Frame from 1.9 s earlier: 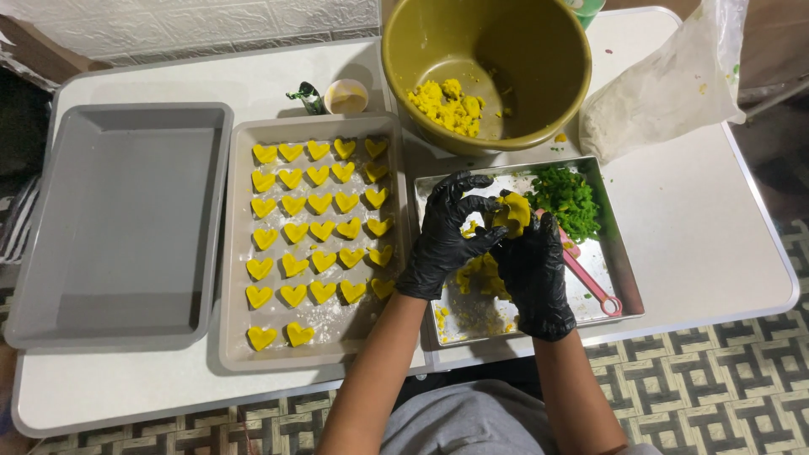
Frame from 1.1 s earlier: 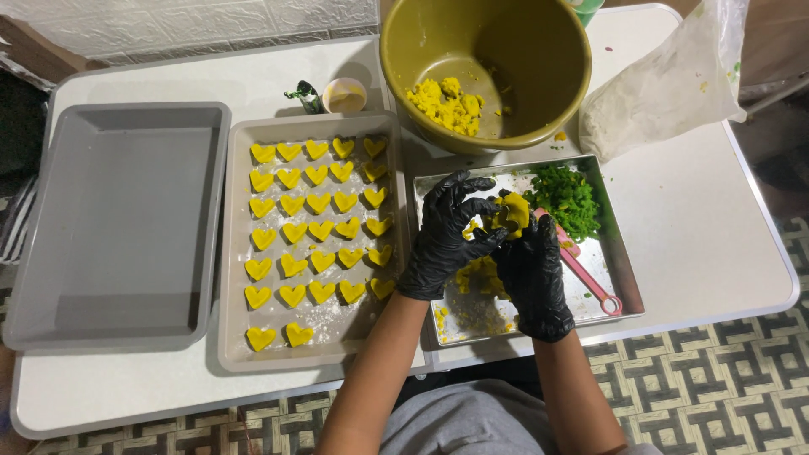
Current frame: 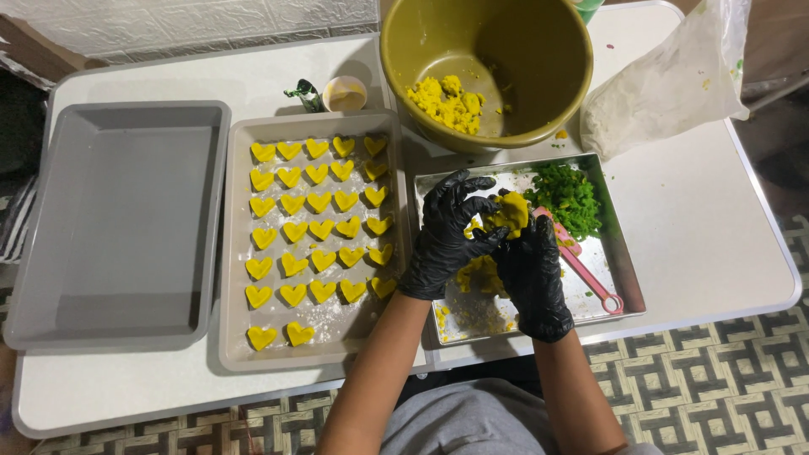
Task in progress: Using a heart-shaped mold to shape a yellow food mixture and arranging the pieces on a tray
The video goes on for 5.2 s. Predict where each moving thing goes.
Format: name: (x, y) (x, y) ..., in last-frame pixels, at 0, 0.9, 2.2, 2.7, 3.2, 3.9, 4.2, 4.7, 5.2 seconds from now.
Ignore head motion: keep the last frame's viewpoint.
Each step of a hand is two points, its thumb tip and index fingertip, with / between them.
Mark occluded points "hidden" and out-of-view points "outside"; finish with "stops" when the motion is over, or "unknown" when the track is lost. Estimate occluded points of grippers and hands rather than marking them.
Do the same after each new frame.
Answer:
heart-shaped metal cutter: (502, 216) (501, 217) (500, 224) (502, 225) (502, 218) (508, 234) (513, 236) (510, 231) (509, 229)
yellow dough heart: (509, 214) (509, 214) (504, 224) (505, 225) (503, 218) (511, 231) (515, 236) (511, 231) (506, 226)
left hand: (503, 226)/(495, 206) (504, 229)/(496, 206) (500, 251)/(498, 207) (511, 242)/(506, 202) (503, 231)/(502, 197) (514, 248)/(513, 212) (514, 253)/(513, 203) (513, 247)/(508, 208) (508, 240)/(505, 203)
right hand: (541, 209)/(514, 202) (525, 221)/(501, 215) (480, 241)/(497, 213) (538, 222)/(527, 228) (516, 252)/(523, 213) (495, 223)/(500, 219) (498, 248)/(515, 226) (484, 236)/(500, 221) (503, 223)/(503, 215)

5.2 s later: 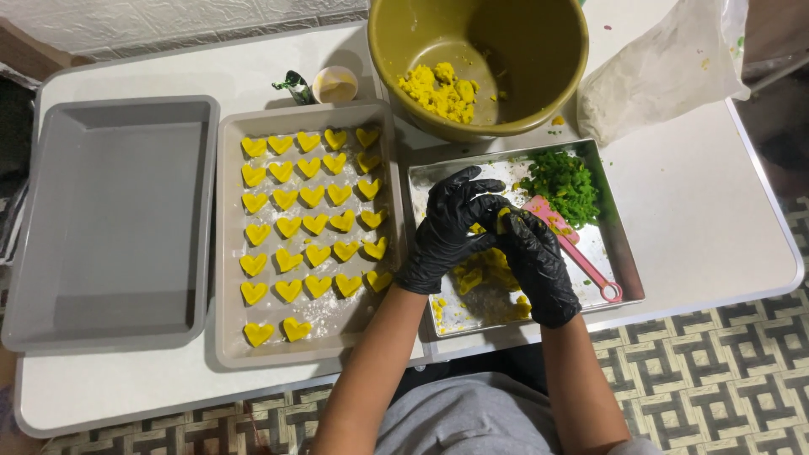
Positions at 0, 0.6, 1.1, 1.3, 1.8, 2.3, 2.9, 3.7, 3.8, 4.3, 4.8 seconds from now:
right hand: (502, 214)/(502, 206) (499, 221)/(506, 214) (497, 215)/(506, 212) (484, 223)/(496, 211) (485, 226)/(500, 209) (507, 207)/(500, 208) (527, 231)/(530, 206) (534, 231)/(527, 221) (530, 215)/(525, 209) (500, 224)/(508, 207) (498, 228)/(506, 210)

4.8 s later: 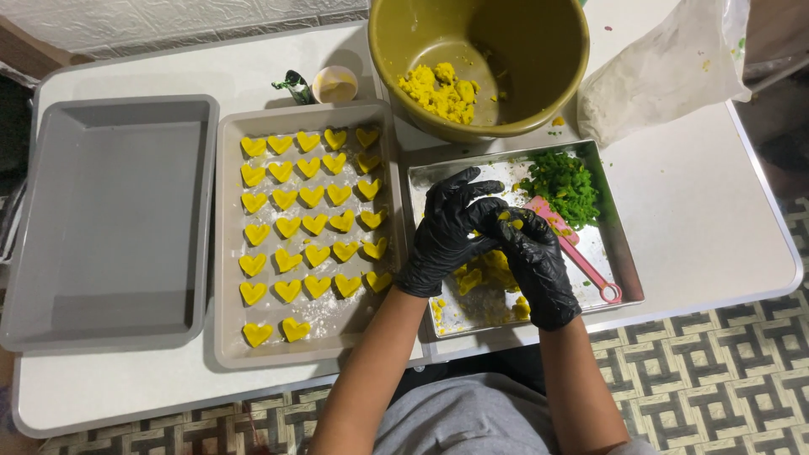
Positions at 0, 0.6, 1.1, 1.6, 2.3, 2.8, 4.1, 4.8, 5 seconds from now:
heart-shaped metal cutter: (506, 221) (507, 223) (507, 223) (506, 223) (492, 205) (478, 195) (222, 296) (468, 175) (463, 177)
yellow dough heart: (509, 220) (512, 221) (512, 221) (511, 222) (515, 212) (521, 220) (353, 324) (335, 327) (335, 327)
left hand: (515, 228)/(503, 195) (516, 220)/(507, 187) (516, 219)/(509, 193) (519, 227)/(509, 191) (498, 219)/(480, 182) (492, 208)/(458, 165) (241, 285)/(168, 289) (483, 191)/(458, 159) (477, 193)/(454, 162)
right hand: (497, 228)/(505, 210) (495, 214)/(506, 208) (492, 218)/(504, 206) (488, 232)/(497, 201) (516, 215)/(512, 204) (521, 230)/(524, 203) (334, 341)/(338, 311) (468, 265)/(465, 223) (463, 256)/(464, 228)

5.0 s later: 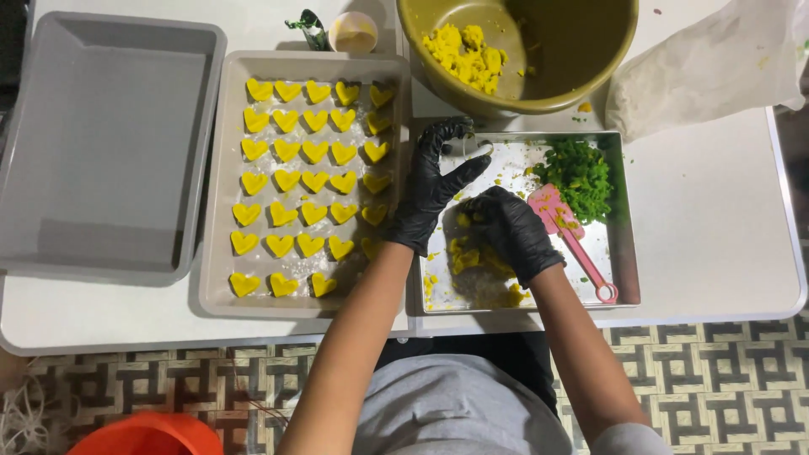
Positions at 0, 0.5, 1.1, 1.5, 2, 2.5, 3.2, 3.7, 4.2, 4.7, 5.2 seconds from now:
heart-shaped metal cutter: (475, 147) (469, 142) stops
lump of yellow dough: (480, 216) (529, 200) (552, 225) (553, 227) (555, 210) (526, 196) (525, 201) (553, 211) (559, 196) (532, 195) (558, 223)
left hand: (488, 166)/(469, 129) (476, 160)/(459, 124) (467, 153)/(456, 122) (475, 157)/(457, 126) (456, 151)/(454, 127) (468, 160)/(453, 130) (472, 156)/(453, 123) (475, 156)/(454, 122) (475, 166)/(456, 128) (476, 159)/(456, 127) (473, 158)/(455, 126)
right hand: (462, 231)/(467, 204) (537, 200)/(534, 174) (584, 191)/(556, 186) (584, 187)/(561, 219) (594, 193)/(554, 168) (562, 183)/(525, 169) (555, 182)/(522, 177) (585, 187)/(560, 224) (586, 182)/(558, 169) (568, 182)/(538, 181) (591, 192)/(568, 205)

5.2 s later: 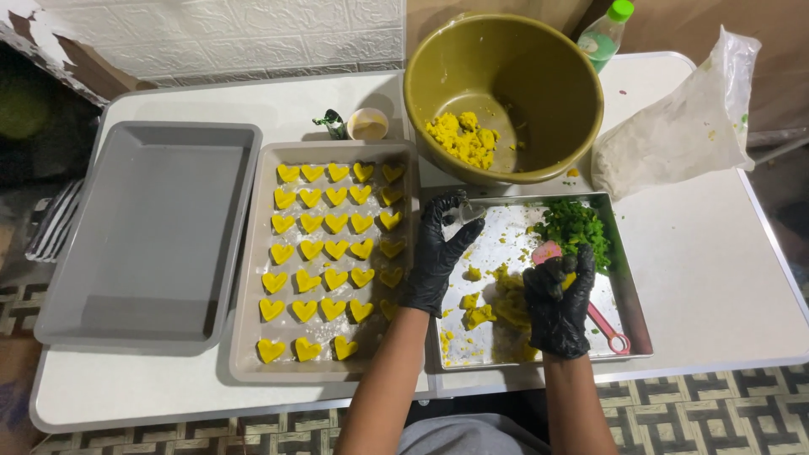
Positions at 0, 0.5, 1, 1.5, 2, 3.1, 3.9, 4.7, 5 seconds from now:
lump of yellow dough: (564, 278) (567, 261) (529, 247) (560, 278) (548, 269) (513, 253) (522, 249) (532, 257) (547, 280)
right hand: (589, 248)/(570, 261) (596, 240)/(560, 223) (551, 240)/(541, 230) (581, 249)/(563, 260) (579, 243)/(538, 234) (531, 248)/(520, 235) (538, 245)/(523, 238) (547, 244)/(525, 232) (562, 243)/(552, 274)

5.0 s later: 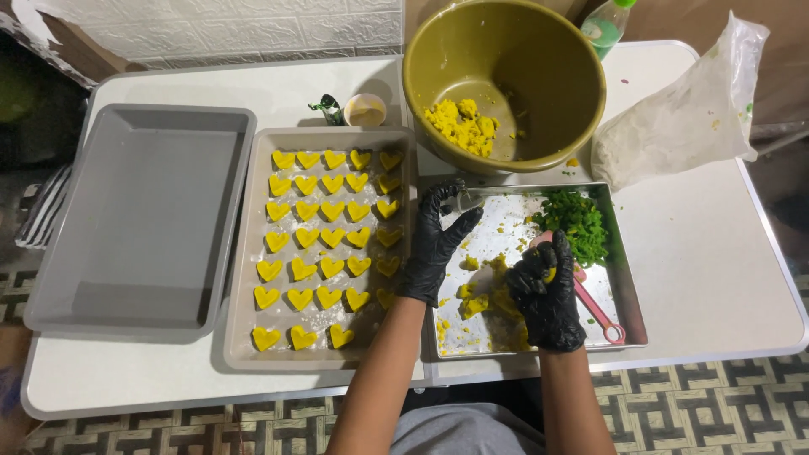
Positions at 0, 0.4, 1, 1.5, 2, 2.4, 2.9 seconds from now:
lump of yellow dough: (546, 272) (545, 244) (532, 239) (548, 269) (531, 243) stops
right hand: (562, 235)/(551, 266) (560, 237)/(537, 230) (555, 228)/(535, 220) (565, 237)/(548, 252) (525, 241)/(527, 226) (530, 240)/(528, 231) (532, 243)/(529, 234)

